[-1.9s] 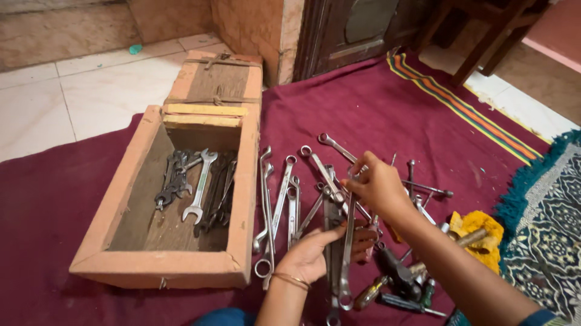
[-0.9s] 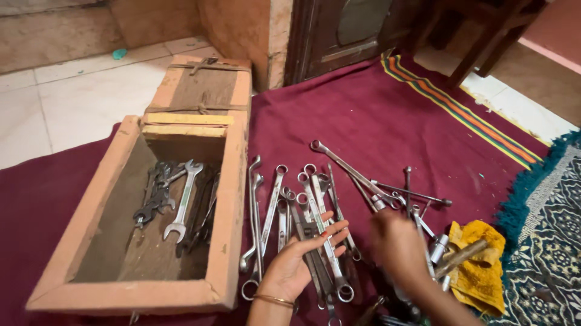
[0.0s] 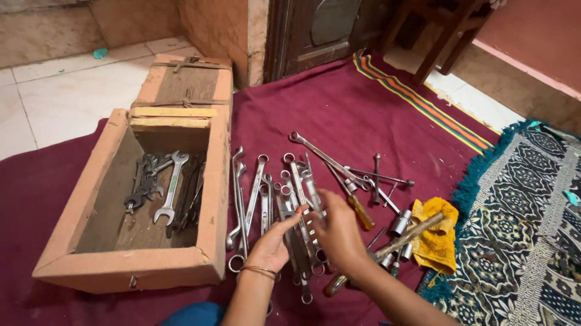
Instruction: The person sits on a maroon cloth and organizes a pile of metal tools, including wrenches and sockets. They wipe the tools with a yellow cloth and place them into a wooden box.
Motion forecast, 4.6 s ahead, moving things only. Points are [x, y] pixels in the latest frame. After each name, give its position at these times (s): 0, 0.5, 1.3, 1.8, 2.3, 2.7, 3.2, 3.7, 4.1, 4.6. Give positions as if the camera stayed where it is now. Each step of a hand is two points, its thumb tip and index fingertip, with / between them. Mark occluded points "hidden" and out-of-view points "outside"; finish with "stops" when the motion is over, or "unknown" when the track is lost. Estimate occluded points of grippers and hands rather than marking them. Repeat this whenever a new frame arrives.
bunch of wrenches: [300, 231] [294, 232] [291, 232] [289, 234] [291, 234] [289, 196] [104, 213] [96, 206] [109, 218] [116, 227]
slim silver ring wrench: hidden hidden [318, 206] [326, 199] [322, 189] [276, 142] [166, 166] [145, 173] hidden hidden
short silver ring wrench: [312, 192] [297, 222] [299, 224] hidden hidden hidden hidden hidden hidden [127, 209]
left hand: [297, 213]/[307, 209] [292, 216]/[300, 206] [297, 220]/[302, 207] [294, 216]/[298, 208] [297, 215]/[299, 212] [293, 195]/[295, 194] [106, 196]/[121, 192] [98, 191]/[113, 184] [107, 195]/[121, 188] [111, 205]/[139, 187]
right hand: [313, 213]/[319, 188] [389, 200]/[388, 195] [359, 213]/[356, 204] [345, 220]/[347, 219] [336, 211]/[333, 214] [303, 185]/[299, 178] [170, 195]/[171, 194] [161, 200]/[164, 198] [173, 193]/[182, 188] [139, 213]/[145, 221]

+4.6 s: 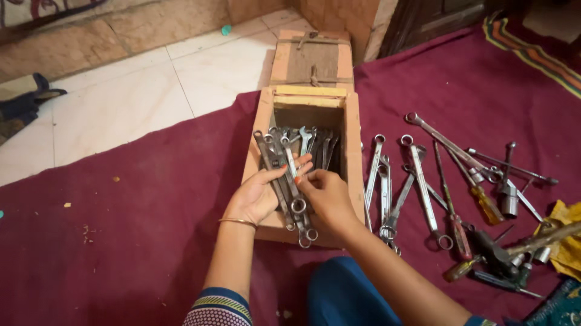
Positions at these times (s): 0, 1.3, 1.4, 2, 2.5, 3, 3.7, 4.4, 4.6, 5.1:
yellow cloth: [565, 237] [565, 237] [565, 237] [565, 237] [565, 237] [565, 237] [565, 237] [565, 237] outside outside
bunch of wrenches: [285, 186] [281, 182] [277, 178] [278, 182] [274, 181] [272, 177] [271, 171] [386, 176] [458, 203] [471, 221]
long silver ring wrench: hidden [290, 174] [285, 169] [297, 168] [319, 162] [314, 151] [304, 160] [295, 169] stops
left hand: [285, 167]/[299, 154] [275, 156]/[296, 153] [271, 154]/[294, 149] [270, 151]/[298, 147] [263, 144]/[292, 142] [261, 142]/[289, 139] [254, 139]/[289, 137] [395, 155]/[407, 151] [467, 181]/[482, 177] [481, 211]/[492, 199]
right hand: [302, 177]/[303, 184] [317, 151]/[318, 142] [316, 143]/[315, 141] [300, 171]/[302, 173] [319, 169]/[317, 176] [315, 168]/[323, 155] [278, 181]/[286, 179] [422, 175]/[420, 171] [579, 223]/[574, 219] outside

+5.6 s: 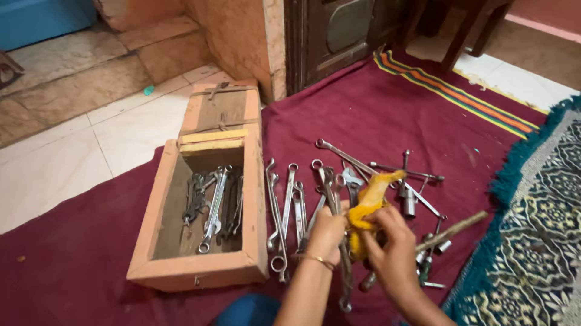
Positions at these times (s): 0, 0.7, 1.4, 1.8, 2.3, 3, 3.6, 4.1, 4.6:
yellow cloth: [369, 208] [387, 223] [402, 257] [419, 243] [423, 243] [411, 219] [454, 209] [394, 221] [412, 225]
bunch of wrenches: [340, 226] [345, 233] [340, 244] [363, 254] [372, 243] [370, 251] [354, 227] [331, 238] [329, 237]
left hand: [351, 223]/[360, 205] [339, 213]/[355, 207] [349, 219]/[351, 209] [381, 238]/[387, 236] [386, 246]/[390, 255] [368, 225]/[376, 234] [361, 216]/[371, 225] [341, 215]/[345, 232] [331, 228]/[346, 237]
right hand: [364, 227]/[368, 214] [364, 228]/[372, 220] [381, 234]/[382, 229] [401, 217]/[395, 208] [400, 210]/[394, 208] [429, 193]/[414, 183] [437, 205]/[450, 189] [371, 226]/[365, 209] [420, 199]/[411, 190]

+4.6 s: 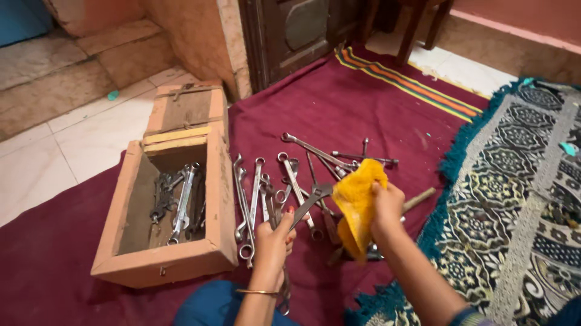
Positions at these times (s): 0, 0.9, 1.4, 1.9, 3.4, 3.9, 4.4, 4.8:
yellow cloth: [359, 204] [337, 199] [334, 243] [330, 207] [335, 217] [362, 191] [315, 199] [316, 194]
bunch of wrenches: [289, 222] [329, 218] [312, 217] [308, 223] [307, 227] [295, 215] [297, 217] [290, 221]
left hand: [290, 213]/[305, 221] [331, 217]/[338, 228] [318, 216]/[323, 231] [308, 213]/[311, 234] [311, 210]/[318, 215] [294, 206]/[301, 217] [293, 206]/[303, 213] [283, 205]/[295, 211]
right hand: [371, 182]/[365, 176] [356, 169]/[348, 175] [352, 232]/[339, 207] [335, 200]/[335, 185] [332, 177]/[342, 180] [378, 177]/[385, 160] [315, 224]/[314, 193] [312, 219]/[301, 192]

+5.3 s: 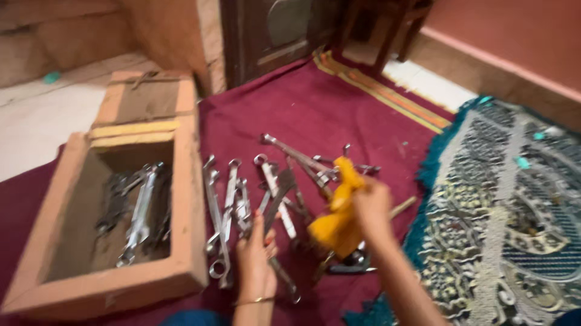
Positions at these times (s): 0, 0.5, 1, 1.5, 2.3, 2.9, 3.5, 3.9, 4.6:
yellow cloth: [340, 210] [315, 205] [313, 218] [319, 215] [351, 209] [316, 204] [304, 213] [329, 239] [323, 225]
bunch of wrenches: [269, 226] [299, 227] [303, 225] [304, 225] [290, 223] [287, 222] [273, 232] [274, 230] [290, 242]
left hand: [258, 216]/[273, 221] [304, 224]/[307, 234] [303, 224]/[313, 236] [306, 222]/[317, 234] [286, 218]/[290, 236] [286, 219]/[292, 237] [275, 218]/[286, 229] [289, 225]/[294, 219] [291, 224]/[294, 218]
right hand: [346, 188]/[339, 181] [330, 177]/[322, 180] [326, 181]/[316, 186] [332, 180]/[321, 182] [372, 195]/[377, 183] [324, 233]/[314, 201] [301, 254]/[290, 220] [343, 230]/[343, 210] [336, 206]/[329, 205]

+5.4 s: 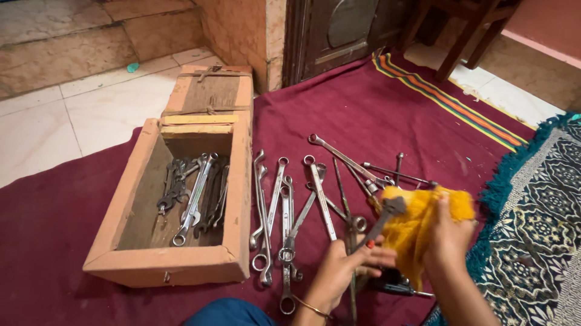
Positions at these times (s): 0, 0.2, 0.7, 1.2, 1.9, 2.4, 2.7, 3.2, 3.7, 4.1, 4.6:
yellow cloth: [419, 225] [404, 228] [364, 214] [363, 226] [410, 221] [444, 242] [408, 228] [391, 228] [351, 221] [349, 224] [345, 232]
bunch of wrenches: [361, 246] [353, 241] [348, 253] [343, 244] [327, 256] [335, 241] [340, 247] [337, 244] [328, 248] [328, 247] [331, 252]
left hand: [369, 245]/[380, 245] [359, 236]/[367, 226] [343, 233]/[354, 229] [345, 236]/[359, 228] [326, 217]/[344, 220] [342, 224]/[348, 226] [350, 224]/[353, 230] [341, 223]/[346, 234] [325, 221]/[331, 228] [323, 223]/[329, 228] [316, 223]/[323, 226]
right hand: [437, 194]/[431, 197] [392, 225]/[417, 205] [367, 247]/[365, 227] [358, 247]/[360, 225] [404, 251]/[407, 226] [453, 222]/[481, 218] [419, 236]/[423, 217] [396, 243]/[393, 214] [361, 244]/[352, 218] [365, 251]/[351, 222] [353, 259]/[342, 226]

